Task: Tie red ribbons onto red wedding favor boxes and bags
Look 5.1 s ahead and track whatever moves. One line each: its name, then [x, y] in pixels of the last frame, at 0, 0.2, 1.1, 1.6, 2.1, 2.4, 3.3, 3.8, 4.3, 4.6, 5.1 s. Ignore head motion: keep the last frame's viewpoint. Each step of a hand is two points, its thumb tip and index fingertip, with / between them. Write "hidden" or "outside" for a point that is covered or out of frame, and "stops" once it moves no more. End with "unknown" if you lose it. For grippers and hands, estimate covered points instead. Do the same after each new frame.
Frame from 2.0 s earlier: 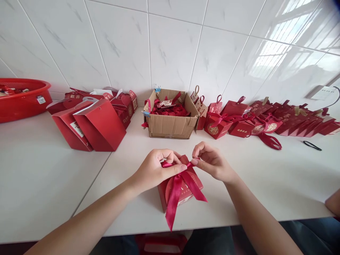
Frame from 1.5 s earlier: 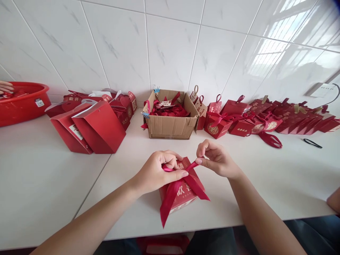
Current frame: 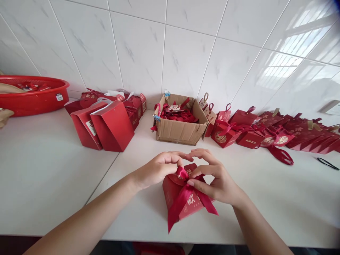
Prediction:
red favor box with ribbon bow: [186, 194] [185, 194] [185, 195] [188, 193] [187, 192] [186, 193] [184, 193] [182, 192] [262, 153] stops
left hand: [179, 171]/[179, 178] [178, 174]/[179, 176] [190, 174]/[176, 176] [192, 175]/[176, 175] [198, 181]/[189, 180] [197, 182]/[189, 181] [194, 173]/[183, 178] [180, 148]/[181, 165] [186, 168]/[182, 166] [185, 174]/[183, 171] [186, 184]/[186, 174]
right hand: [189, 183]/[189, 183] [190, 182]/[189, 185] [191, 186]/[196, 190] [197, 181]/[196, 178] [203, 175]/[207, 174] [204, 171]/[204, 168] [207, 165]/[205, 162] [196, 230]/[194, 169] [242, 178]/[267, 171] [213, 133]/[226, 115] [175, 110]/[178, 107]

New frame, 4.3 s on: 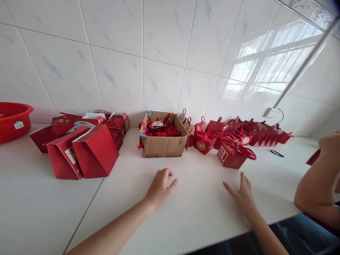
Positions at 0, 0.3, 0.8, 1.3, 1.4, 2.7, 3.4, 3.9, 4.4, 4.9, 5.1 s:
red tapered favor bag: [97, 152] [97, 152] [97, 152] [97, 152] [97, 152] [98, 153] [131, 164] [175, 173] [177, 175] stops
white folded wedding card: hidden hidden [155, 124] [156, 124] [155, 124] [182, 163] [192, 158] [198, 176] [187, 186] [189, 184] [213, 150]
left hand: [177, 179]/[174, 178] [177, 185]/[175, 183] [179, 196]/[178, 186] [180, 197]/[178, 188] [181, 198]/[178, 188] [94, 151]/[64, 143] [125, 150]/[103, 136] [172, 161]/[170, 153] [170, 166]/[171, 162] [168, 160]/[168, 162] [170, 159]/[169, 160]
right hand: [224, 178]/[241, 168] [195, 143]/[202, 128] [161, 126]/[163, 124] [160, 128]/[162, 127] [161, 128]/[162, 127] [191, 158]/[190, 161] [202, 154]/[199, 156] [208, 161]/[206, 162] [203, 175]/[200, 176] [203, 169]/[202, 171] [219, 152]/[216, 151]

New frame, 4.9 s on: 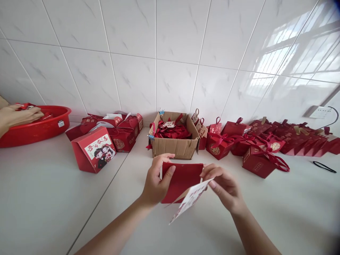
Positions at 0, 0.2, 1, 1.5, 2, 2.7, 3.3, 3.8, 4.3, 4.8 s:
red tapered favor bag: [181, 182] [181, 182] [183, 181] [181, 181] [181, 181] [181, 182] [176, 185] [154, 182] [159, 185] [160, 185]
white folded wedding card: [190, 198] [224, 160] [190, 169] [184, 175] [183, 175] [183, 175] [176, 178] [144, 169] stops
left hand: [172, 165]/[172, 167] [173, 165]/[173, 165] [170, 165]/[173, 166] [174, 167]/[173, 158] [174, 167]/[175, 159] [174, 166]/[172, 153] [175, 169]/[175, 167] [140, 160]/[141, 162] [140, 164]/[141, 164] [141, 164]/[141, 165]
right hand: [210, 181]/[208, 183] [231, 163]/[229, 161] [204, 160]/[199, 154] [190, 164]/[189, 165] [190, 163]/[192, 163] [188, 166]/[190, 160] [180, 171]/[184, 172] [164, 122]/[165, 123] unknown

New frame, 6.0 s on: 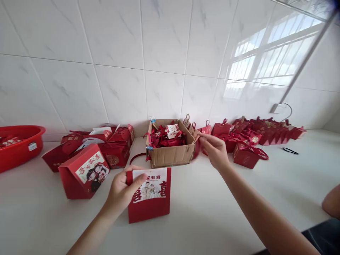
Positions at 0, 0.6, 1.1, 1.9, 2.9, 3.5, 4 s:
red tapered favor bag: [150, 196] [189, 219] [195, 221] [194, 222] [195, 223] [184, 194] [186, 196]
white folded wedding card: [150, 185] [189, 209] [196, 217] [196, 217] [197, 218] [183, 187] [187, 187]
short dark red ribbon strap: [197, 147] [200, 187] [201, 187] [199, 184] [199, 185] [196, 187] [188, 193]
left hand: [148, 175]/[147, 176] [187, 190]/[182, 194] [194, 202]/[192, 204] [195, 196]/[190, 202] [192, 195]/[189, 200] [182, 179]/[178, 177] [187, 181]/[183, 179]
right hand: [199, 139]/[196, 134] [200, 183]/[199, 182] [202, 190]/[194, 195] [201, 186]/[191, 191] [200, 179]/[193, 180] [200, 184]/[201, 185] [191, 185]/[190, 185]

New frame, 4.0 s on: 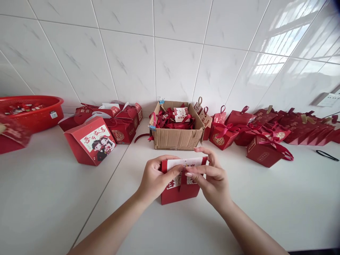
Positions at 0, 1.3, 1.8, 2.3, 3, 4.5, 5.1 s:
red tapered favor bag: [182, 181] [196, 187] [197, 186] [206, 172] [206, 169] [195, 178] [193, 177]
white folded wedding card: [184, 173] [196, 181] [199, 186] [209, 174] hidden [196, 178] [195, 178]
short dark red ribbon strap: [183, 179] [183, 174] [196, 165] [200, 182] [202, 174] [188, 199] [186, 202]
left hand: [184, 166]/[181, 163] [174, 179]/[168, 183] [194, 160]/[196, 147] [190, 168]/[209, 178] [196, 166]/[219, 167] [189, 183]/[193, 191] [186, 183]/[193, 192]
right hand: [188, 171]/[186, 171] [200, 174]/[210, 176] [202, 194]/[209, 197] [208, 187]/[215, 185] [208, 179]/[215, 181] [195, 190]/[196, 185] [193, 192]/[194, 187]

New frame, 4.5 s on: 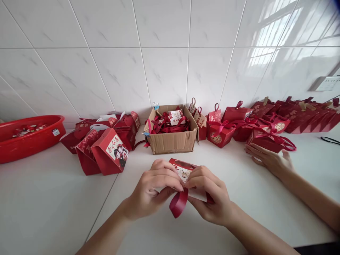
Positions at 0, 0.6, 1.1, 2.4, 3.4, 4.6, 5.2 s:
red tapered favor bag: [186, 181] [184, 180] [185, 179] [182, 178] [181, 175] [182, 177] [185, 173]
white folded wedding card: [187, 181] [186, 181] [188, 182] [184, 179] [181, 175] [183, 178] [184, 175]
short dark red ribbon strap: [179, 203] [178, 206] [178, 205] [181, 189] [176, 194] [176, 187] [177, 181]
left hand: [180, 187]/[184, 194] [178, 186]/[183, 195] [176, 185]/[183, 194] [177, 185]/[179, 179] [178, 189]/[169, 170] [177, 185]/[174, 172] [174, 184]/[175, 172]
right hand: [187, 193]/[186, 188] [186, 195]/[185, 191] [186, 195]/[183, 190] [188, 187]/[187, 184] [190, 188]/[178, 176] [187, 189]/[179, 182] [187, 187]/[187, 188]

